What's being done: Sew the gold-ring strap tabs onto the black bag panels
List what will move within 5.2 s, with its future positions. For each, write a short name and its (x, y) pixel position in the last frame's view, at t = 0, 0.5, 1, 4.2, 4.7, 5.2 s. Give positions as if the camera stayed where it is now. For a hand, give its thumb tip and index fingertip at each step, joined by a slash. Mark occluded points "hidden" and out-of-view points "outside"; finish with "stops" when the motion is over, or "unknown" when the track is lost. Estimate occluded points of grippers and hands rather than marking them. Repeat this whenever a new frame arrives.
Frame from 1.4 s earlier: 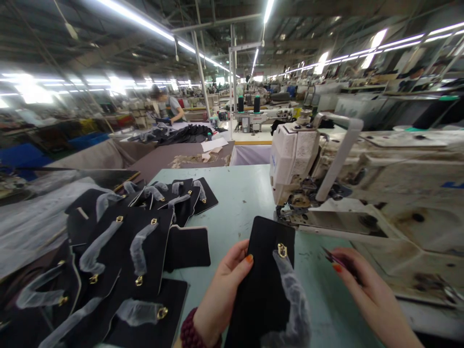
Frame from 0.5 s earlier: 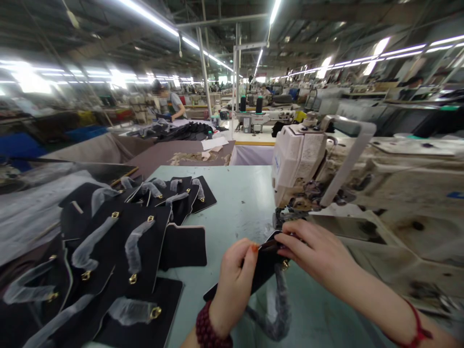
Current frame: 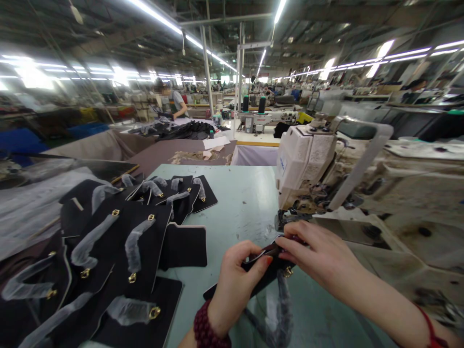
black bag panel with wrapped handle and gold rings: (257, 274) (260, 273) (258, 267) (254, 240) stops
black bag panel with wrapped handle and gold rings: hidden hidden hidden (243, 299) (272, 296) (243, 251)
pink thread snips: (274, 248) (279, 247) (344, 285) (346, 301) stops
left hand: (269, 256)/(266, 269) (270, 258)/(268, 270) (254, 243)/(252, 259) (212, 333)/(226, 299) unknown
right hand: (285, 249)/(280, 244) (284, 245)/(285, 250) (341, 287)/(339, 282) unknown

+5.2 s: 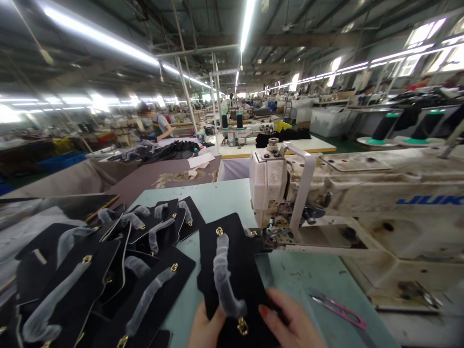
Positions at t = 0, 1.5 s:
black bag panel with wrapped handle and gold rings: (231, 280) (244, 226)
left hand: (228, 285)/(229, 281) (246, 237)/(249, 234)
right hand: (261, 302)/(256, 301) (264, 241)/(259, 260)

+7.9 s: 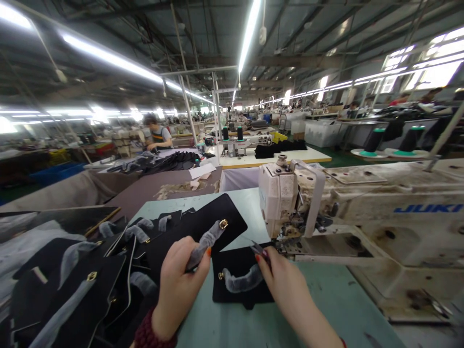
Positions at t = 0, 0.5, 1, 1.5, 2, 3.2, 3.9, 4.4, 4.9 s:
black bag panel with wrapped handle and gold rings: (197, 237) (227, 167) hidden hidden hidden hidden hidden hidden hidden
black bag panel with wrapped handle and gold rings: (243, 276) (243, 276) (251, 273) (241, 274) (243, 270) (243, 261) (242, 262) (243, 259) (248, 253)
pink thread snips: (261, 251) (296, 277) (335, 305) stops
left hand: (204, 246)/(201, 264) (233, 184)/(225, 166) (262, 307)/(256, 275) (267, 276)/(266, 248) (270, 268)/(264, 244) (268, 262)/(265, 244) (270, 261)/(268, 245) (270, 256)/(266, 246) (267, 241)/(263, 244)

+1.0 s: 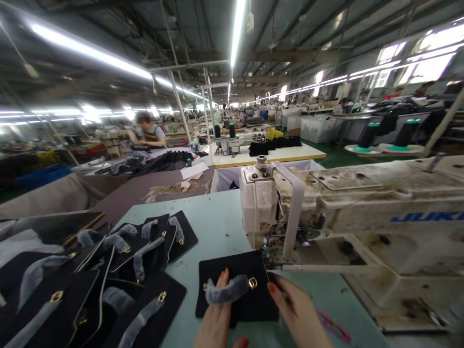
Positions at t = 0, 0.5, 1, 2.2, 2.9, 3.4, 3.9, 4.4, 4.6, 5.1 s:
black bag panel with wrapped handle and gold rings: (236, 287) (223, 291) (226, 285) (225, 275) (224, 277) (226, 273) (231, 266) (231, 273) (223, 271) (222, 269)
left hand: (245, 329)/(240, 291) (250, 294)/(251, 260) (254, 284)/(250, 255) (252, 277)/(250, 254) (254, 276)/(253, 256) (254, 270)/(252, 257) (251, 252)/(249, 254) (260, 321)/(265, 314) (252, 270)/(248, 295) (258, 268)/(261, 275)
right hand: (272, 285)/(263, 278) (266, 287)/(260, 305) (265, 276)/(260, 293) (265, 280)/(261, 305) (265, 282)/(261, 311) (264, 277)/(264, 304) (264, 265)/(261, 290) (263, 263)/(263, 289) (262, 263)/(264, 288) (265, 273)/(265, 293)

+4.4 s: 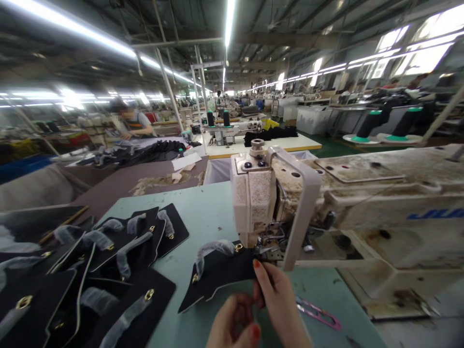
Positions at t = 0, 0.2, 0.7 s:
black bag panel with wrapped handle and gold rings: (221, 272) (212, 270) (211, 268)
left hand: (251, 326)/(257, 314) (244, 269)/(239, 294) (251, 267)/(253, 273)
right hand: (255, 261)/(255, 286) (255, 261)/(256, 285) (257, 272)/(257, 291)

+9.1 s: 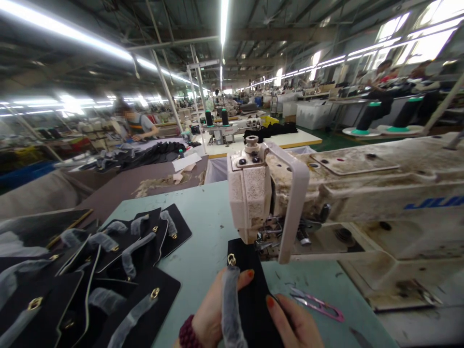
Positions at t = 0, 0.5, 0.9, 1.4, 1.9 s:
black bag panel with wrapped handle and gold rings: (248, 295) (245, 283) (245, 275) (245, 269) (245, 275)
left hand: (254, 273)/(259, 276) (250, 257)/(259, 256) (249, 245)/(259, 244) (247, 232)/(255, 229) (251, 254)/(255, 247)

